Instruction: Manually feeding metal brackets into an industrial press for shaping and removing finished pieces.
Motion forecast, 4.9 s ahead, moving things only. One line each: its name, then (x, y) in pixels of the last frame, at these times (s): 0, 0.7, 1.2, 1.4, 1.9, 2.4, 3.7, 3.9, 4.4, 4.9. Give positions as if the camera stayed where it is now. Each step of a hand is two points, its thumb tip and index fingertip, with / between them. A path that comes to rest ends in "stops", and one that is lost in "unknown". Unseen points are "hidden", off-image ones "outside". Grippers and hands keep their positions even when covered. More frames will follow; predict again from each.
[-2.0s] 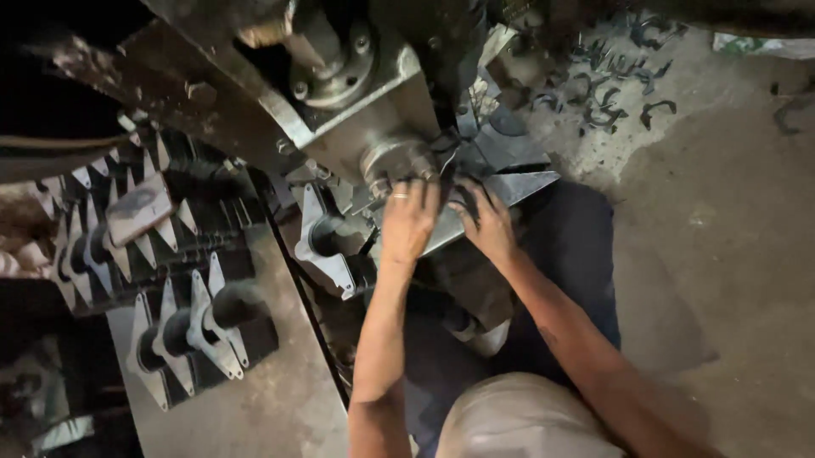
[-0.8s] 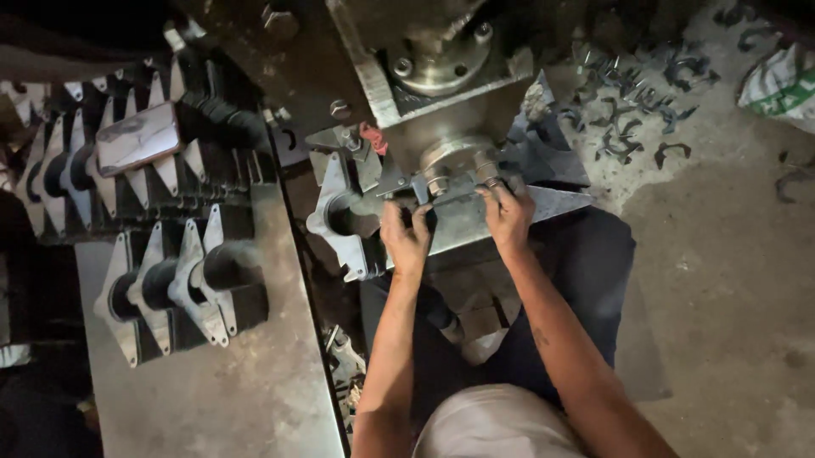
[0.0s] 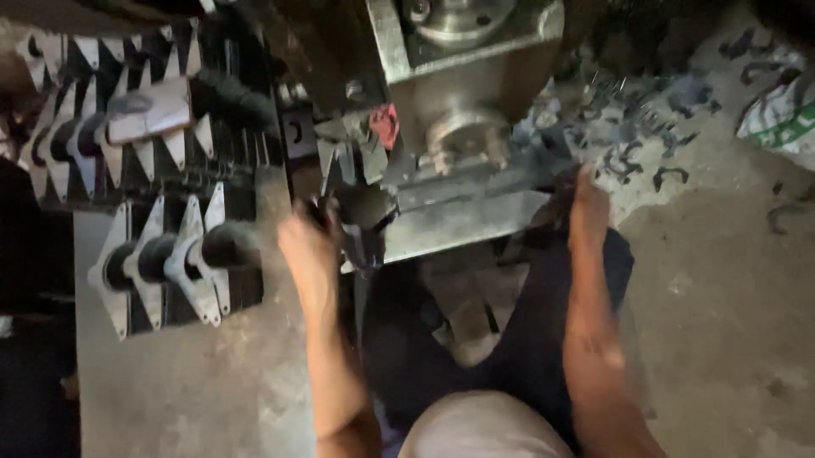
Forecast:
flat steel bracket: (326, 210) (421, 209) (415, 203) (418, 201) (453, 204) (451, 211) (489, 185) (484, 175) (466, 173) (465, 168)
left hand: (330, 197)/(321, 207) (419, 222)/(419, 238) (422, 231)/(422, 241) (420, 231)/(422, 238) (436, 217)/(438, 195) (435, 221)/(433, 221) (475, 203)/(487, 178) (460, 202)/(448, 191) (426, 207)/(421, 206) (427, 202)/(422, 202)
right hand: (578, 172)/(564, 187) (452, 226)/(446, 239) (447, 218)/(444, 238) (446, 212)/(442, 229) (486, 205)/(475, 202) (463, 222)/(459, 215) (497, 200)/(504, 176) (493, 208)/(498, 182) (494, 194)/(492, 181) (489, 188)/(494, 176)

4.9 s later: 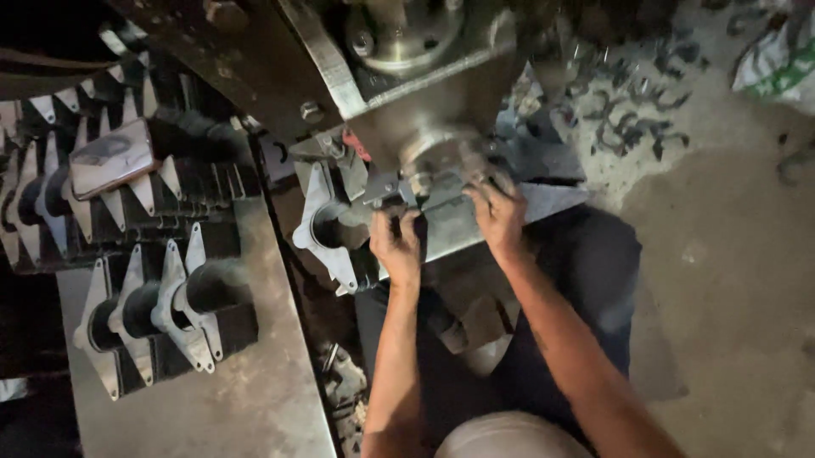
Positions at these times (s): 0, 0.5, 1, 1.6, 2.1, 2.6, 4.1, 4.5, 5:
flat steel bracket: (442, 169) (471, 172) hidden hidden hidden hidden hidden hidden hidden
flat steel bracket: (308, 234) (308, 209) (313, 242) (396, 216) (394, 216) (411, 210) (432, 217) (465, 182) (427, 179)
left hand: (407, 210)/(402, 211) (339, 225)/(302, 215) (325, 234)/(308, 238) (393, 225)/(397, 233) (400, 237)/(402, 241) (422, 233)/(404, 213) (436, 237)/(431, 232) (450, 202)/(460, 174) (407, 221)/(392, 216)
right hand: (469, 186)/(472, 173) (470, 187)/(481, 179) (509, 199)/(508, 212) (426, 224)/(426, 240) (426, 226)/(426, 243) (465, 209)/(450, 219) (444, 216)/(441, 189) (471, 199)/(476, 173) (469, 200)/(465, 181)

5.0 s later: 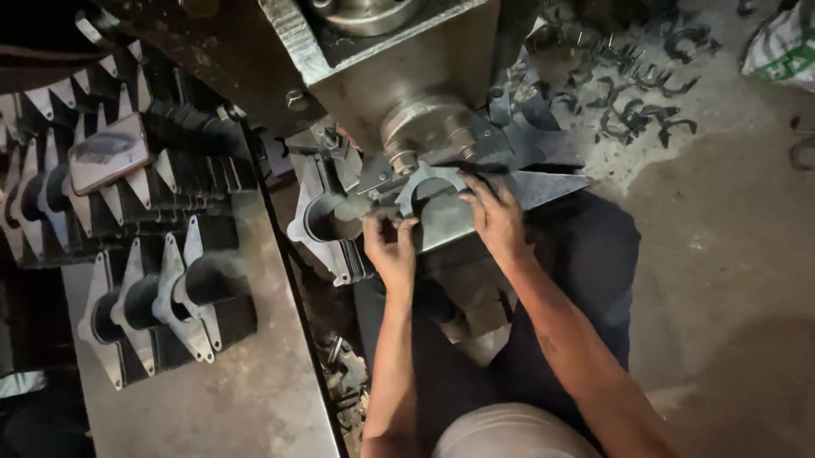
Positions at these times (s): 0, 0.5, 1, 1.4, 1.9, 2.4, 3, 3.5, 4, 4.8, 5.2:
flat steel bracket: (430, 176) (435, 173) (436, 168) (435, 178) (510, 135) hidden hidden hidden hidden hidden hidden
flat steel bracket: (302, 229) (302, 229) (302, 229) (302, 229) (283, 227) (397, 222) (391, 216) (393, 216) (410, 211) (427, 224) (425, 222)
left hand: (411, 218)/(396, 214) (402, 217)/(400, 217) (401, 214)/(400, 215) (399, 212)/(385, 208) (282, 222)/(269, 239) (393, 216)/(397, 228) (397, 236)/(400, 241) (398, 247)/(393, 243) (387, 207)/(387, 203) (418, 235)/(415, 236) (417, 234)/(414, 236)
right hand: (472, 196)/(467, 177) (469, 190)/(468, 177) (467, 187)/(469, 176) (463, 181)/(473, 169) (524, 148)/(525, 157) (425, 235)/(420, 246) (423, 223)/(424, 239) (440, 208)/(425, 224) (477, 199)/(468, 205) (438, 228)/(428, 216) (434, 227)/(430, 219)

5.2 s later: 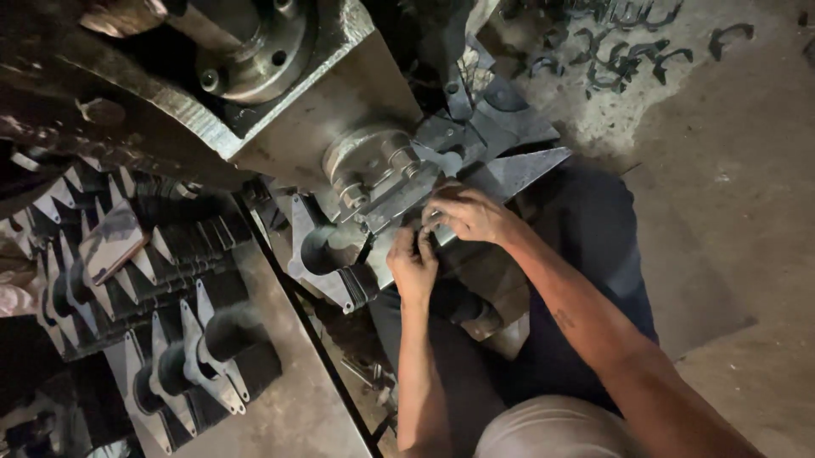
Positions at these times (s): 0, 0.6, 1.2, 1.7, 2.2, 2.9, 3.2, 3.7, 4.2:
flat steel bracket: (427, 219) (449, 170) (416, 180) (417, 180) (427, 182) (503, 115) hidden hidden hidden
flat steel bracket: (301, 263) (301, 263) (301, 263) (301, 263) (301, 263) (310, 274) (403, 239) (390, 225) (390, 224)
left hand: (423, 232)/(419, 234) (432, 229)/(430, 214) (411, 220)/(389, 214) (406, 220)/(395, 224) (402, 219)/(392, 220) (317, 259)/(309, 269) (397, 238)/(402, 241) (396, 239)/(402, 248) (401, 242)/(406, 249)
right hand: (437, 222)/(431, 214) (453, 187)/(463, 142) (468, 191)/(455, 174) (459, 179)/(450, 167) (454, 183)/(459, 167) (529, 134)/(541, 153) (438, 243)/(442, 250) (425, 225)/(431, 238) (420, 223)/(422, 236)

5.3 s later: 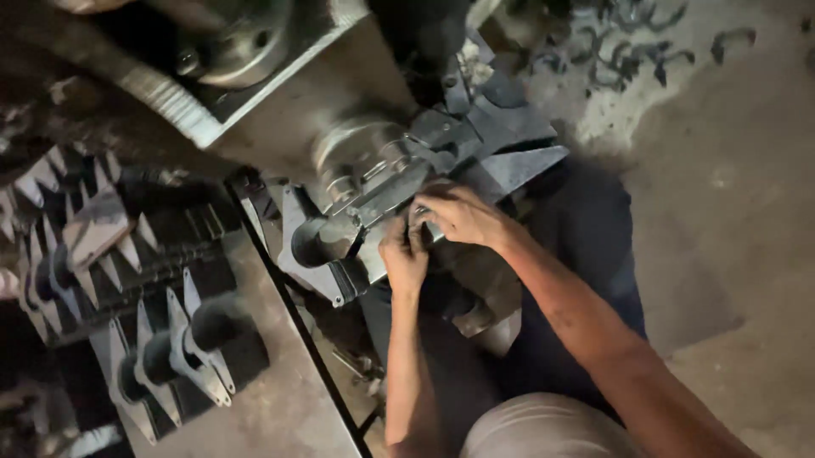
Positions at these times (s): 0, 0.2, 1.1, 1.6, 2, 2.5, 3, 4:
flat steel bracket: (418, 214) (420, 210) (431, 162) (394, 176) (405, 168) (409, 172) (435, 163) hidden
flat steel bracket: (292, 258) (292, 258) (292, 258) (292, 258) (292, 258) (292, 258) (297, 243) (384, 221)
left hand: (414, 226)/(413, 216) (414, 227)/(414, 220) (425, 214)/(426, 195) (383, 216)/(359, 210) (380, 210)/(373, 212) (385, 212)/(376, 221) (317, 245)/(284, 241) (373, 222)/(383, 234)
right hand: (428, 218)/(418, 206) (430, 217)/(418, 208) (439, 184)/(444, 139) (442, 191)/(427, 164) (443, 175)/(441, 161) (442, 175)/(442, 167) (443, 178)/(447, 157) (412, 237)/(419, 247)

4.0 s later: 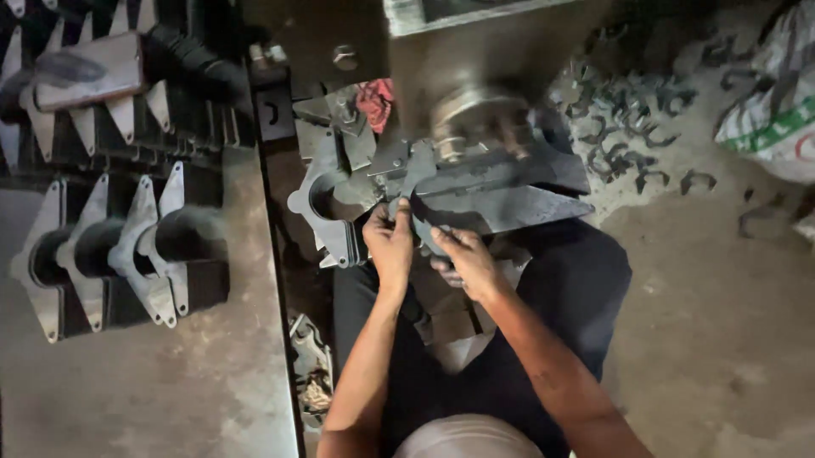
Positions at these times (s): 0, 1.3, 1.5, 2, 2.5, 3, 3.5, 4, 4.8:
flat steel bracket: (407, 206) (410, 194) (407, 194) (441, 194) (460, 220) (455, 221) (515, 171) (465, 164) (473, 164)
left hand: (403, 202)/(405, 217) (403, 217)/(406, 225) (408, 222)/(400, 215) (414, 197)/(413, 187) (445, 224)/(447, 219) (444, 224)/(441, 228) (459, 225)/(471, 203) (446, 201)/(415, 178) (429, 199)/(424, 192)
right hand: (435, 231)/(434, 242) (437, 215)/(442, 228) (454, 203)/(452, 218) (495, 195)/(487, 202) (465, 215)/(461, 207) (460, 223)/(452, 212) (513, 192)/(549, 152) (500, 204)/(506, 177) (501, 187)/(502, 171)

